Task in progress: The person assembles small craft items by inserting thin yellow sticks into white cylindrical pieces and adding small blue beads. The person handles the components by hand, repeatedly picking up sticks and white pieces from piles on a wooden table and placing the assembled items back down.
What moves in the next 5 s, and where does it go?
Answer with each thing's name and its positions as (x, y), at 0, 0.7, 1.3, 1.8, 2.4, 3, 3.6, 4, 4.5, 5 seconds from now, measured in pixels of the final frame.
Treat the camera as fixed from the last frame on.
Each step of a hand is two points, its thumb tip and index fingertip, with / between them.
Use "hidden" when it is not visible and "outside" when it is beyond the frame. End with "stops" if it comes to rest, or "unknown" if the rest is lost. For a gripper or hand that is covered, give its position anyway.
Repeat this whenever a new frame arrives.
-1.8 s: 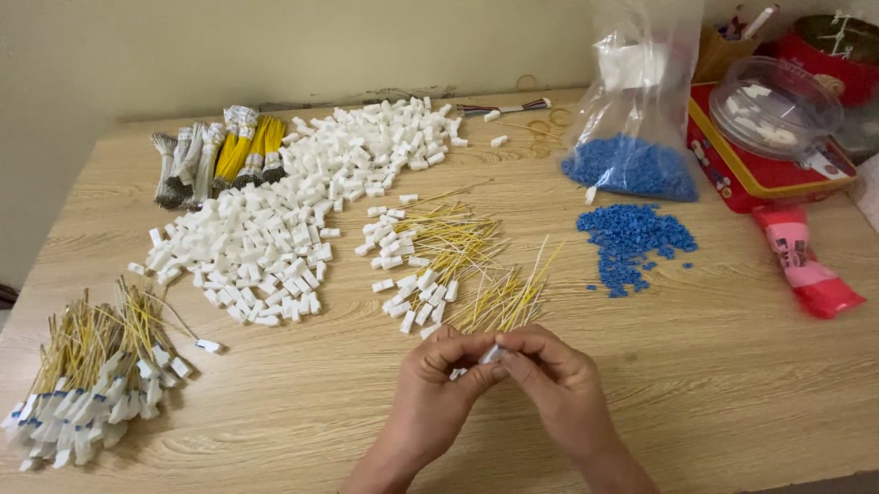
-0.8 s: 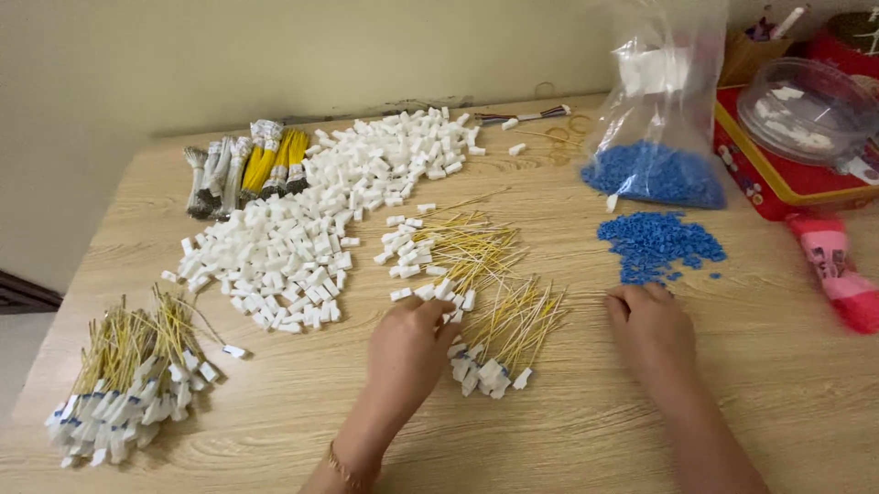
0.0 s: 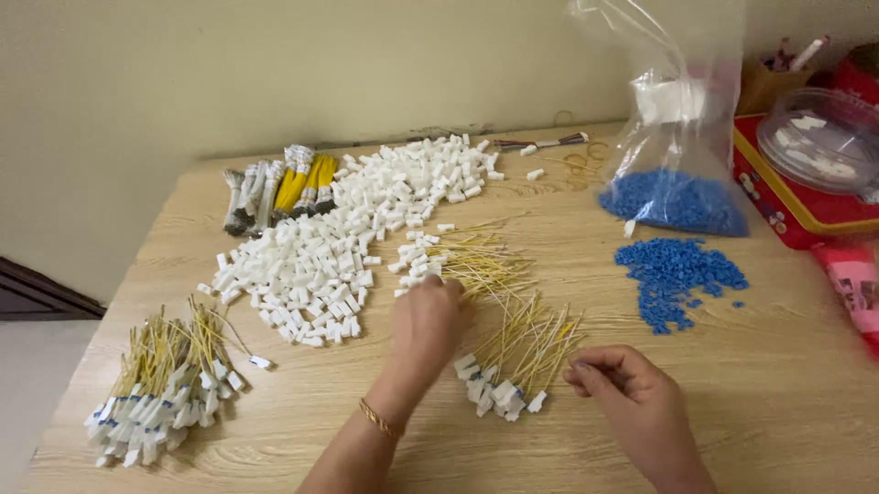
white connector with yellow wires: hidden hidden (522, 354) (518, 364) (485, 370) hidden hidden hidden hidden hidden
white connector with yellow wires: hidden hidden hidden hidden hidden hidden hidden hidden (447, 325) (515, 377)
small blue bead: (570, 365) (549, 359) (528, 352) (521, 359) hidden hidden hidden hidden hidden hidden
small blue bead: hidden hidden hidden hidden hidden hidden hidden (664, 346) (656, 343) (640, 353)
left hand: (462, 300)/(450, 302) (438, 213)/(439, 211) (522, 367)/(529, 355) (514, 373)/(522, 359) (490, 376)/(486, 357) (419, 240)/(422, 230) (401, 241)/(411, 237) (409, 238)/(399, 225) (445, 337)/(452, 327) (513, 390)/(520, 374)
right hand: (586, 371)/(580, 360) (580, 368)/(574, 346) (536, 363)/(527, 349) (531, 379)/(523, 350) (657, 340)/(663, 327) (647, 346)/(656, 338) (661, 343)/(669, 334) (669, 352)/(677, 333) (658, 350)/(666, 332) (656, 357)/(642, 354)

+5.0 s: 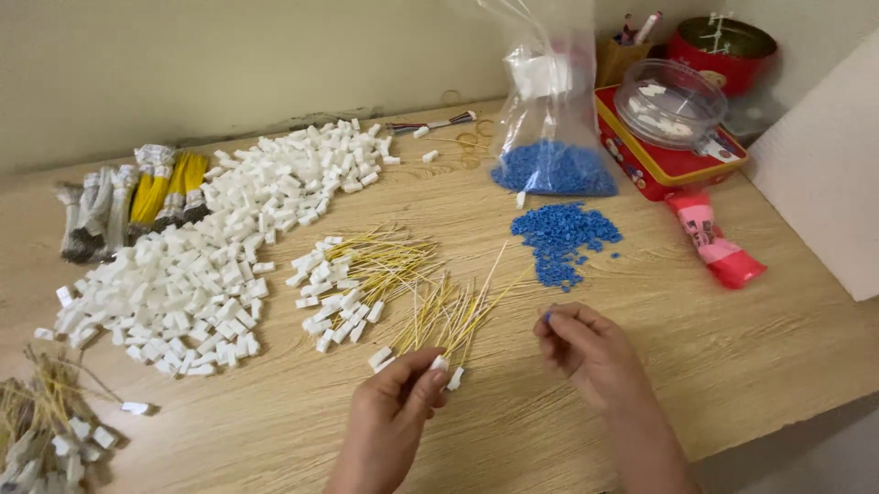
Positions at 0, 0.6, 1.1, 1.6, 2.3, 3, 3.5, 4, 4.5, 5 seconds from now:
white connector with yellow wires: (439, 364) (451, 372) (456, 372) (456, 374) (449, 369) (426, 374) hidden hidden hidden hidden
white connector with yellow wires: hidden hidden hidden hidden hidden hidden hidden (312, 264) (448, 357) (451, 360)
small blue bead: (547, 317) (493, 354) (463, 364) (462, 366) (452, 365) hidden hidden hidden hidden hidden
left hand: (440, 376)/(444, 360) (453, 383)/(456, 372) (459, 385)/(461, 367) (460, 387)/(464, 368) (455, 380)/(456, 366) (435, 383)/(424, 361) (296, 276)/(296, 278) (310, 266)/(303, 263) (455, 373)/(453, 346) (456, 377)/(456, 353)
right hand: (560, 317)/(548, 318) (507, 354)/(494, 354) (474, 376)/(466, 358) (471, 376)/(467, 353) (471, 387)/(455, 354) (558, 321)/(561, 310) (552, 325)/(560, 320) (550, 330)/(552, 317) (461, 358)/(457, 348) (464, 362)/(457, 345)

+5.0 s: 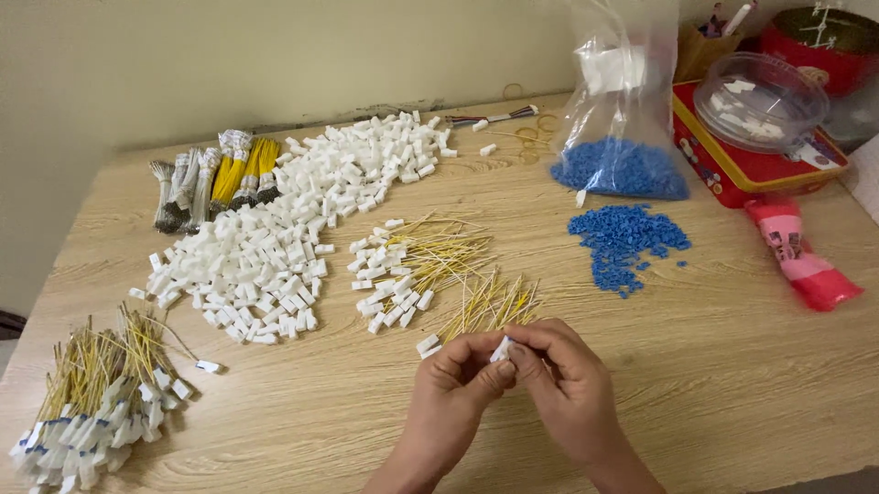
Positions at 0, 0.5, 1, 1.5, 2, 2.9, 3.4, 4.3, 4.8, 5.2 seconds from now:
white connector with yellow wires: (501, 350) (481, 355) (444, 338) (444, 338) (444, 338) (444, 338) hidden hidden hidden hidden
white connector with yellow wires: hidden hidden hidden (369, 227) (485, 332) (503, 360) (479, 347) hidden hidden hidden
bunch of wired connectors with blue inserts: (486, 313) (486, 313) (486, 313) (486, 313) (486, 313) (486, 313) (486, 313) (479, 327) (433, 390) (427, 397)
small blue bead: (508, 339) (492, 352) (455, 334) (455, 334) (455, 334) (455, 334) hidden hidden hidden hidden
small blue bead: hidden hidden hidden hidden (560, 345) (509, 354) (481, 343) hidden hidden hidden
left hand: (507, 367)/(508, 343) (482, 367)/(473, 335) (350, 244)/(352, 240) (369, 237)/(360, 227) (491, 343)/(492, 330) (513, 379)/(513, 356) (478, 357)/(484, 341) (506, 370)/(465, 308) (480, 375)/(474, 360) (479, 400)/(490, 362)
right hand: (516, 353)/(509, 335) (522, 355)/(514, 332) (646, 330)/(647, 312) (624, 298)/(635, 294) (571, 356)/(557, 344) (519, 363)/(511, 350) (507, 379)/(492, 347) (538, 368)/(528, 353) (576, 350)/(573, 336) (584, 336)/(579, 315)

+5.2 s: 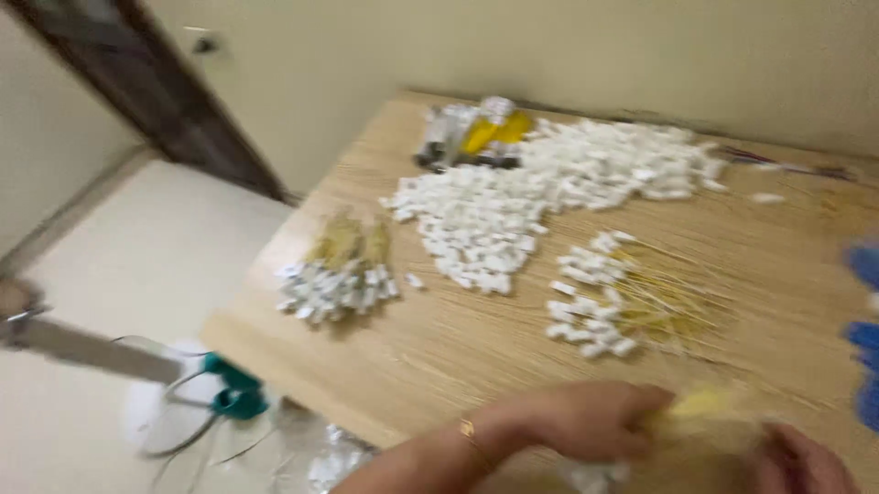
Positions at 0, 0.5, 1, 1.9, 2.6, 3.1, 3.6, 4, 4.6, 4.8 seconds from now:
bunch of wired connectors with blue inserts: (648, 432) (572, 411) (285, 243) hidden hidden hidden hidden hidden hidden hidden
small blue bead: hidden hidden hidden hidden hidden hidden hidden (724, 439) (671, 428) (684, 430)
left hand: (648, 455)/(672, 423) (554, 423)/(578, 411) (306, 236)/(308, 233) (483, 382)/(478, 365) (592, 406)/(599, 367) (617, 366)/(610, 333) (612, 359)/(608, 348) (612, 361)/(600, 345) (636, 397)/(637, 401) (594, 355)/(586, 342)
right hand: (762, 450)/(766, 423) (675, 393)/(671, 364) (689, 378)/(690, 357) (704, 491)/(705, 472) outside (874, 467)/(874, 437) (770, 431)/(778, 428) (734, 448)/(743, 446) (676, 440)/(673, 421) (689, 447)/(685, 428)

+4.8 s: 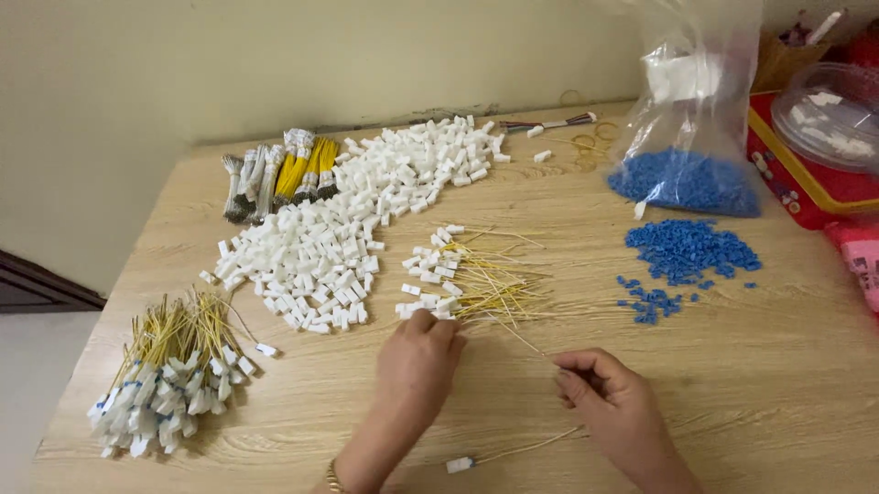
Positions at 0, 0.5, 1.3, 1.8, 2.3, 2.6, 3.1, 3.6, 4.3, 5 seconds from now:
white connector with yellow wires: hidden hidden (521, 356) (527, 363) (523, 361) (523, 365) (483, 376) (463, 419) stops
small blue bead: (558, 366) (551, 360) (536, 348) (536, 355) (529, 353) (530, 359) (496, 376) (477, 417) stops
small blue bead: hidden hidden hidden hidden hidden hidden hidden hidden (602, 348) (550, 358)
left hand: (463, 337)/(455, 328) (453, 228)/(458, 220) (536, 376)/(528, 350) (528, 381)/(533, 353) (523, 375)/(533, 352) (519, 377)/(530, 358) (489, 388)/(488, 366) (427, 303)/(426, 288) (435, 267)/(427, 263) (506, 364)/(506, 339)
right hand: (562, 380)/(556, 365) (555, 377)/(549, 364) (544, 361)/(537, 350) (546, 366)/(534, 348) (540, 369)/(531, 344) (538, 375)/(529, 352) (582, 335)/(581, 317) (628, 307)/(638, 304) (611, 355)/(603, 347) (562, 368)/(552, 351)

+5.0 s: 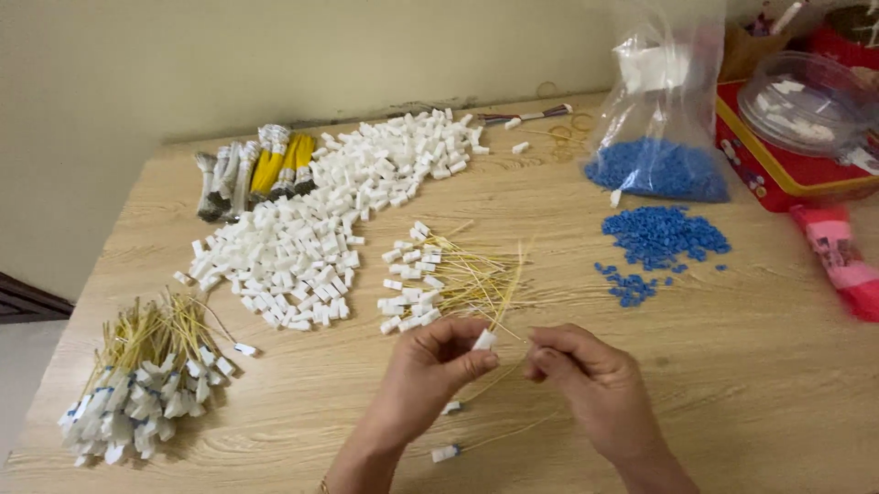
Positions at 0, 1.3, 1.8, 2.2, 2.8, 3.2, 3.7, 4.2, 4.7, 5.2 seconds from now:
white connector with yellow wires: (483, 342) (510, 364) (458, 373) (444, 401) stops
white connector with yellow wires: hidden hidden hidden hidden hidden (389, 257) (482, 346) (502, 362) (491, 362) (429, 430)
small blue bead: (533, 349) (516, 359) (468, 372) (463, 383) (455, 398) (455, 398) hidden hidden hidden hidden
small blue bead: hidden hidden hidden (624, 296) (621, 303) (608, 332) (519, 351) (507, 356) (495, 357) hidden
left hand: (490, 355)/(489, 331) (519, 378)/(515, 357) (469, 385)/(466, 364) (448, 383)/(444, 354) (394, 261)/(388, 260) (391, 255)/(384, 255) (473, 353)/(483, 337) (502, 375)/(510, 358) (491, 372)/(498, 358) (436, 367)/(437, 341)
right hand: (544, 357)/(534, 341) (530, 370)/(516, 352) (573, 335)/(571, 322) (625, 303)/(624, 286) (627, 311)/(631, 302) (619, 339)/(608, 326) (532, 360)/(525, 347) (511, 366)/(507, 353) (508, 378)/(501, 350) (642, 318)/(645, 303)

